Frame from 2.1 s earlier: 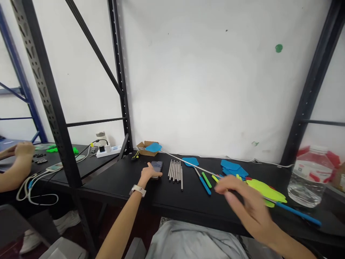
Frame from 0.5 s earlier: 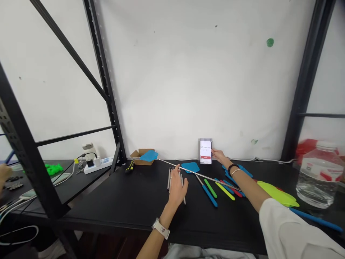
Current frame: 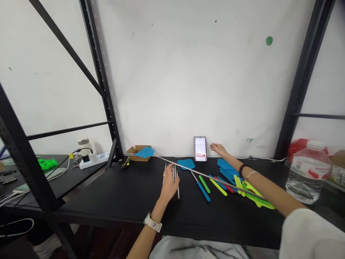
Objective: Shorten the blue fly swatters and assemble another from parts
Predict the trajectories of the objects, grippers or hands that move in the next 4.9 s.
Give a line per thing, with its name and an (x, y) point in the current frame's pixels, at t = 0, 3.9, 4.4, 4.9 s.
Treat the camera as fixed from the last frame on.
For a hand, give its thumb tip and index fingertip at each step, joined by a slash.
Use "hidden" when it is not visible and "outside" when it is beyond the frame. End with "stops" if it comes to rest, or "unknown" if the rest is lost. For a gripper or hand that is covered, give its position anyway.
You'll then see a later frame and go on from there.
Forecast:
left hand: (176, 177)/(174, 165) (159, 162)/(161, 161) (138, 165)/(144, 161) (136, 166)/(135, 169)

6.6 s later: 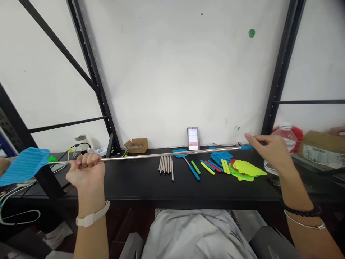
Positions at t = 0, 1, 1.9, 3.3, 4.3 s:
long blue telescopic fly swatter: (146, 156) (156, 159) (146, 159) (156, 160) (156, 159)
left hand: (72, 162)/(77, 166) (78, 161)/(85, 167) (80, 161)/(91, 167) (102, 160)/(109, 165) (104, 160)/(112, 164)
right hand: (246, 138)/(248, 144) (268, 140)/(253, 147) (235, 141)/(235, 154) (232, 143)/(232, 156) (229, 147)/(223, 155)

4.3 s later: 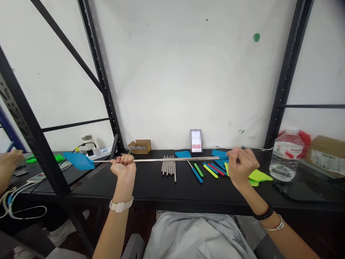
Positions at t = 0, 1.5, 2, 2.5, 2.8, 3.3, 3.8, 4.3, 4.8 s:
long blue telescopic fly swatter: (161, 160) (183, 178) (203, 177) (201, 166) (205, 164) (231, 152) (251, 144) (255, 146) (265, 159)
left hand: (110, 159)/(118, 163) (172, 150)/(180, 154) (211, 185)/(213, 185) (204, 171)/(208, 173) (205, 172)/(212, 176) (211, 179)/(212, 189) (212, 199)/(209, 202) (195, 176)/(189, 184) (199, 177)/(191, 185)

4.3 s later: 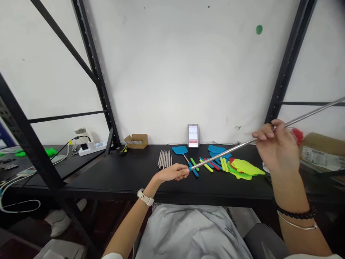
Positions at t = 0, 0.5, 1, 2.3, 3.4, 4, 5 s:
long blue telescopic fly swatter: (251, 141) (260, 153) (251, 144) (227, 134) (219, 145) (216, 146) (220, 151)
left hand: (190, 170)/(185, 178) (194, 171)/(186, 179) (192, 165)/(186, 174) (195, 196)/(192, 211) (192, 189)/(189, 205) (192, 190)/(188, 207) (194, 193)/(188, 209)
right hand: (277, 124)/(274, 125) (313, 127)/(297, 151) (257, 133)/(257, 149) (213, 146)/(221, 160) (207, 150)/(215, 163) (203, 154)/(212, 168) (216, 144)/(224, 156)

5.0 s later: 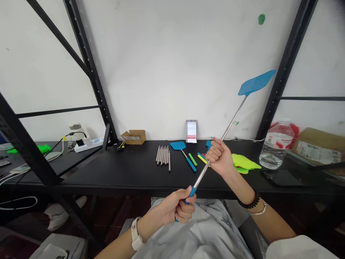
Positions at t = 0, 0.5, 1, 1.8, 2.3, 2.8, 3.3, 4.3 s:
long blue telescopic fly swatter: (218, 145) (223, 142) (212, 146) (216, 145) (222, 143) (235, 144) (239, 144) (240, 145)
left hand: (191, 187)/(185, 203) (187, 181)/(181, 194) (187, 179)/(185, 195) (189, 185)/(185, 201) (187, 181)/(183, 195) (186, 184)/(180, 197) (184, 180)/(177, 192) (181, 180)/(174, 190)
right hand: (214, 139)/(222, 151) (208, 144)/(216, 157) (201, 146)/(210, 157) (211, 142)/(219, 153) (211, 143)/(218, 154) (247, 128)/(246, 127) (246, 128)/(251, 141) (244, 129)/(251, 144)

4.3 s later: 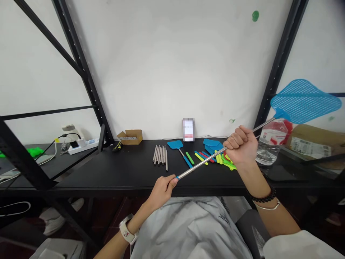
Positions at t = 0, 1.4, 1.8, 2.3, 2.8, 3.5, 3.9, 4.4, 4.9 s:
long blue telescopic fly swatter: (235, 142) (228, 143) (228, 144) (229, 143) (230, 143) (208, 145) (217, 150) (214, 156) (213, 154)
left hand: (178, 179)/(171, 189) (184, 183)/(178, 197) (176, 178)/(172, 188) (180, 182)/(174, 195) (183, 185)/(176, 201) (185, 179)/(181, 195) (185, 182)/(180, 196) (186, 186)/(180, 204) (184, 184)/(181, 197)
right hand: (240, 127)/(246, 141) (229, 130)/(236, 145) (227, 133)/(234, 147) (229, 133)/(236, 147) (225, 134)/(233, 148) (202, 144)/(209, 152) (216, 136)/(224, 147) (212, 138)/(222, 152) (207, 145)/(216, 159)

